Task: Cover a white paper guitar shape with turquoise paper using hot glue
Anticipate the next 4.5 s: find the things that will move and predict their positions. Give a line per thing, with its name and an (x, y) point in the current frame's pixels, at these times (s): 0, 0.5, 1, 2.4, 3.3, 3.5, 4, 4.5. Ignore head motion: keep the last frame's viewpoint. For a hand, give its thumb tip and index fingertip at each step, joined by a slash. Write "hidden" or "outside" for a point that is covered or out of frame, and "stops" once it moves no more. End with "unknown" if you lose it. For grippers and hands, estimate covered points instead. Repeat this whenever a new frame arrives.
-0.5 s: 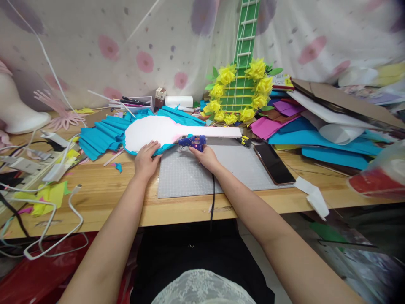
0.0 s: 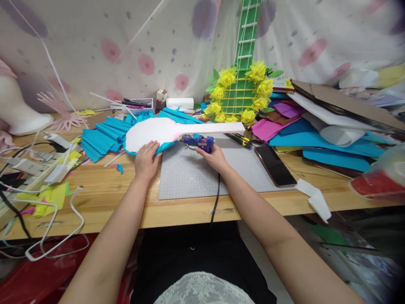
blue hot glue gun: (202, 143) (232, 135) (227, 136) (227, 141) stops
left hand: (161, 152)/(161, 144) (158, 150)/(157, 140) (163, 152)/(161, 142) (170, 156)/(169, 140) (163, 157)/(164, 141) (160, 158)/(163, 142) (162, 159)/(165, 143) (166, 155)/(168, 142)
right hand: (196, 148)/(198, 146) (223, 140)/(227, 140) (225, 134)/(235, 133) (169, 145)/(169, 138) (180, 145)/(184, 140) (177, 145)/(178, 143) (175, 143)/(176, 146) (173, 145)/(173, 147)

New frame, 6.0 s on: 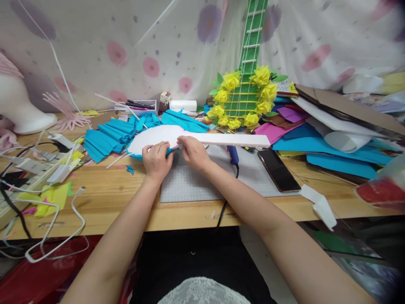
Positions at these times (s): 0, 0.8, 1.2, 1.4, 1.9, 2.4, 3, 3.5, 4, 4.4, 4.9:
white guitar shape with turquoise paper cover: (168, 136) (167, 137) (168, 137) (167, 137) (167, 136) (168, 140) (169, 141) (168, 141) (164, 140) (157, 134) (156, 120)
left hand: (173, 151)/(172, 146) (174, 150)/(171, 147) (173, 154)/(173, 149) (173, 154)/(173, 149) (158, 145)/(159, 142) (134, 144)/(139, 150) (137, 142)/(137, 144) (118, 136)/(123, 142) (158, 164)/(159, 154) (149, 158)/(151, 150) unknown
right hand: (183, 147)/(175, 142) (184, 150)/(175, 145) (186, 153)/(177, 147) (185, 154)/(176, 148) (183, 151)/(182, 153) (187, 155)/(193, 160) (185, 158)/(186, 157) (190, 154)/(192, 146) (189, 155)/(189, 141) (185, 145)/(185, 134) (183, 141)/(185, 130)

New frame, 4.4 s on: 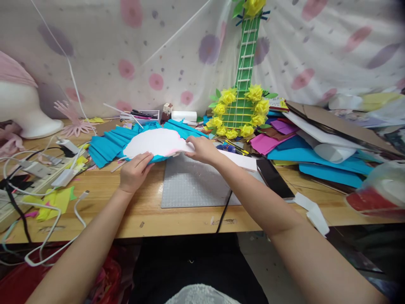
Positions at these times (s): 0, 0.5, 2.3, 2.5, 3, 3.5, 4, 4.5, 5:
white guitar shape with turquoise paper cover: (161, 142) (160, 129) (162, 142) (165, 144) (165, 147) (160, 148) (159, 148) (159, 148) (163, 147)
blue hot glue gun: (227, 148) (227, 148) (247, 149) (269, 138) (204, 141) (171, 144) (168, 145) (168, 145) (182, 137)
right hand: (187, 153)/(186, 143) (185, 149)/(186, 138) (238, 151)/(239, 154) (257, 136)/(256, 140) (195, 146)/(198, 151) (169, 153)/(180, 156) (168, 157)/(178, 156) (168, 157)/(177, 155) (178, 142)/(184, 147)

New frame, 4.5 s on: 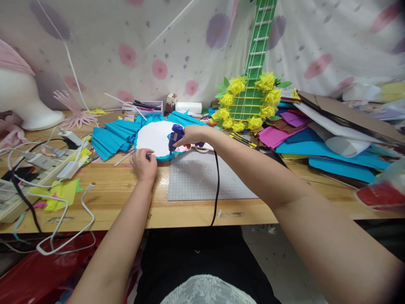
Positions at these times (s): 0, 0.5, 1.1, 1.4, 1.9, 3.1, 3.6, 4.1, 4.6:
white guitar shape with turquoise paper cover: (164, 140) (168, 140) (170, 138) stops
blue hot glue gun: (176, 136) (191, 127) (225, 137) stops
left hand: (150, 155)/(153, 154) (161, 155)/(156, 149) (169, 153)/(159, 144) (168, 154)/(159, 144) (154, 149)/(154, 147) (166, 161)/(169, 148) (166, 160)/(169, 145) (172, 159)/(173, 145) (168, 155)/(170, 146)
right hand: (174, 149)/(184, 148) (184, 133)/(190, 139) (213, 138)/(211, 145) (211, 139)/(209, 146) (210, 140)/(209, 147) (210, 141)/(209, 146) (210, 141)/(209, 147) (209, 142)/(208, 143) (209, 142)/(210, 142)

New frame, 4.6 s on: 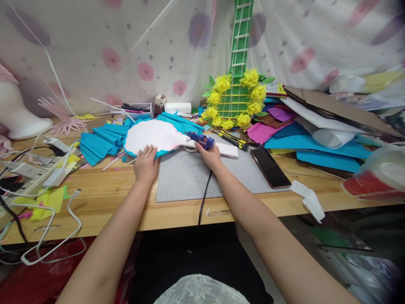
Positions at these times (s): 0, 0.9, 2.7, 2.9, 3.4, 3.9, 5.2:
white guitar shape with turquoise paper cover: (159, 137) (149, 136) (128, 135) (135, 133) (157, 148) (161, 138) (120, 143)
blue hot glue gun: (202, 140) (220, 134) (229, 137) (225, 140) stops
left hand: (157, 157)/(158, 148) (146, 156)/(149, 145) (110, 134)/(97, 134) (116, 129)/(105, 126) (152, 137)/(139, 136) (146, 131)/(140, 132) (118, 167)/(108, 161)
right hand: (195, 142)/(198, 142) (213, 133)/(210, 139) (224, 136)/(237, 130) (209, 130)/(217, 121) (165, 136)/(184, 128) (174, 126)/(189, 119) (200, 132)/(198, 130)

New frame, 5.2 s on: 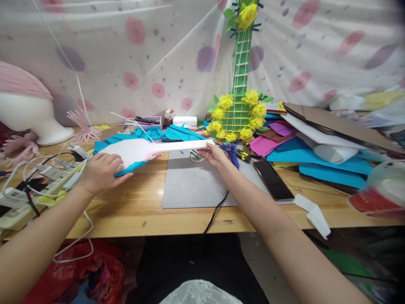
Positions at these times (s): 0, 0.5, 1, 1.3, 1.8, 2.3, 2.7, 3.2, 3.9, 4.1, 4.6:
white guitar shape with turquoise paper cover: (134, 152) (125, 164) (120, 168) (122, 166) (118, 165) stops
yellow and black utility knife: (242, 155) (242, 155) (242, 155) (242, 153) (237, 139) (199, 160) (188, 170) (191, 169) (202, 169) (203, 170) (194, 170)
left hand: (131, 173)/(122, 167) (176, 166)/(179, 154) (177, 174)/(177, 164) (178, 170)/(179, 161) (175, 166)/(175, 161) (178, 166)/(175, 162) (178, 166)/(175, 163) (177, 166)/(175, 163) (177, 166)/(175, 163) (179, 166)/(183, 160) (188, 166)/(186, 162)
right hand: (205, 144)/(203, 142) (199, 160)/(199, 159) (239, 147)/(239, 145) (236, 153)/(234, 147) (238, 142)/(234, 139) (204, 167)/(202, 158) (192, 171)/(191, 167) (196, 171)/(194, 167) (207, 172)/(204, 167) (207, 172)/(206, 168) (197, 172)/(198, 168)

